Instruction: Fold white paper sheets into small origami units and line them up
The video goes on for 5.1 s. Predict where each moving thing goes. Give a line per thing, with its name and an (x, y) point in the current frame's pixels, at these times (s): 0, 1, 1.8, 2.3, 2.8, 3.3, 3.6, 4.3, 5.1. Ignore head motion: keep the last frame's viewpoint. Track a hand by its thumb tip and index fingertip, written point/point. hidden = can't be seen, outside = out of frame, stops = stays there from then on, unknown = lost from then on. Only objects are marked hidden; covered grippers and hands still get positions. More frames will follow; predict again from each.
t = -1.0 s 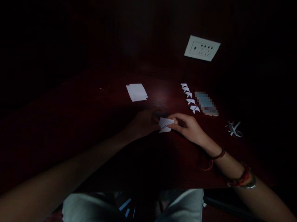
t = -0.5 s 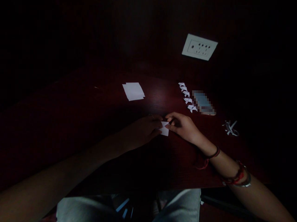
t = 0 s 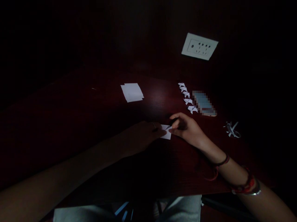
left hand: (157, 137)/(167, 133) (153, 140)/(169, 137) (152, 140)/(169, 138) (151, 139)/(167, 135) (153, 135)/(163, 133) stops
right hand: (170, 131)/(170, 120) (177, 138)/(170, 138) (175, 136)/(168, 135) (178, 135)/(173, 133) (170, 136)/(170, 131) (171, 135)/(166, 132) (171, 134)/(167, 132) (173, 126)/(168, 120) (175, 133)/(171, 132)

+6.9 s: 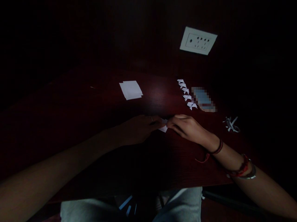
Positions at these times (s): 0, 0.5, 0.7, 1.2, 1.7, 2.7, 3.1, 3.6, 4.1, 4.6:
left hand: (152, 130)/(166, 125) (150, 130)/(167, 127) (151, 131)/(165, 127) (148, 129)/(166, 129) (149, 129)/(165, 130) (145, 130)/(165, 130) (147, 130)/(166, 129) (147, 130)/(166, 130) (148, 129)/(168, 127) (153, 129)/(161, 126)
right hand: (171, 127)/(168, 127) (173, 129)/(167, 126) (175, 130)/(171, 127) (172, 128)/(166, 123) (170, 122)/(165, 117) (169, 120)/(166, 119) (171, 126)/(165, 124) (173, 127)/(164, 126) (180, 120)/(174, 119) (176, 125)/(171, 122)

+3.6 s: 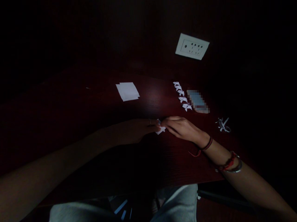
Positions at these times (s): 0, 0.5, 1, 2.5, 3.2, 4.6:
right hand: (169, 128)/(161, 127) (175, 121)/(170, 120) (172, 126)/(167, 123) (167, 125)/(160, 122) (165, 129)/(161, 124) (168, 132)/(167, 128)

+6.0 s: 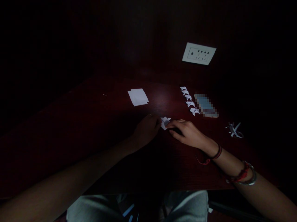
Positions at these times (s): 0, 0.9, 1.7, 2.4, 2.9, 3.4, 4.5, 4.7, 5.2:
left hand: (159, 123)/(161, 124) (161, 128)/(167, 124) (161, 127)/(166, 119) (163, 128)/(167, 123) (162, 129)/(167, 124) (162, 128)/(168, 126) stops
right hand: (172, 132)/(167, 128) (172, 131)/(166, 126) (169, 127)/(165, 123) (170, 126)/(169, 114) (170, 131)/(167, 119) (168, 127)/(167, 117) (169, 126)/(168, 119) (170, 131)/(167, 121) (170, 131)/(166, 122)

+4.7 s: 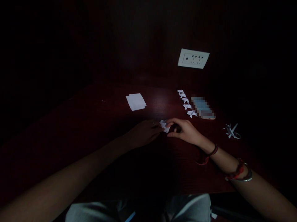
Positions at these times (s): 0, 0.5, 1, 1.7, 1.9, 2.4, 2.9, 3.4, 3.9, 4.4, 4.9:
left hand: (159, 133)/(165, 131) (160, 134)/(167, 131) (164, 130)/(165, 128) (158, 136)/(166, 135) (157, 137)/(166, 138) (151, 137)/(167, 135) (154, 139)/(166, 134) (158, 141)/(168, 134) (157, 141)/(167, 136) (156, 142)/(167, 136) (154, 141)/(168, 135)
right hand: (168, 134)/(165, 124) (168, 135)/(165, 125) (168, 134)/(166, 124) (168, 134)/(165, 121) (168, 134)/(164, 124) (171, 134)/(167, 130) (169, 136)/(165, 123) (169, 136)/(163, 123) (171, 139)/(165, 123) (174, 137)/(168, 125) (171, 135)/(165, 124)

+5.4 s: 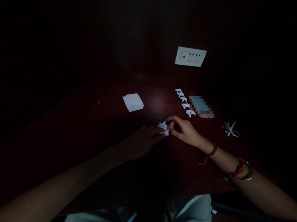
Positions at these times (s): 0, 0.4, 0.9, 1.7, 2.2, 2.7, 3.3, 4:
left hand: (154, 143)/(166, 136) (155, 142)/(167, 136) (156, 142)/(167, 135) (154, 139)/(168, 134) (152, 140)/(166, 134) (155, 135)/(165, 129) (162, 142)/(166, 133) (162, 143)/(167, 134)
right hand: (172, 131)/(167, 122) (172, 131)/(168, 123) (172, 131)/(168, 125) (174, 134)/(169, 132) (175, 134)/(171, 133) (174, 133)/(171, 129) (171, 134)/(171, 125) (169, 132)/(169, 124)

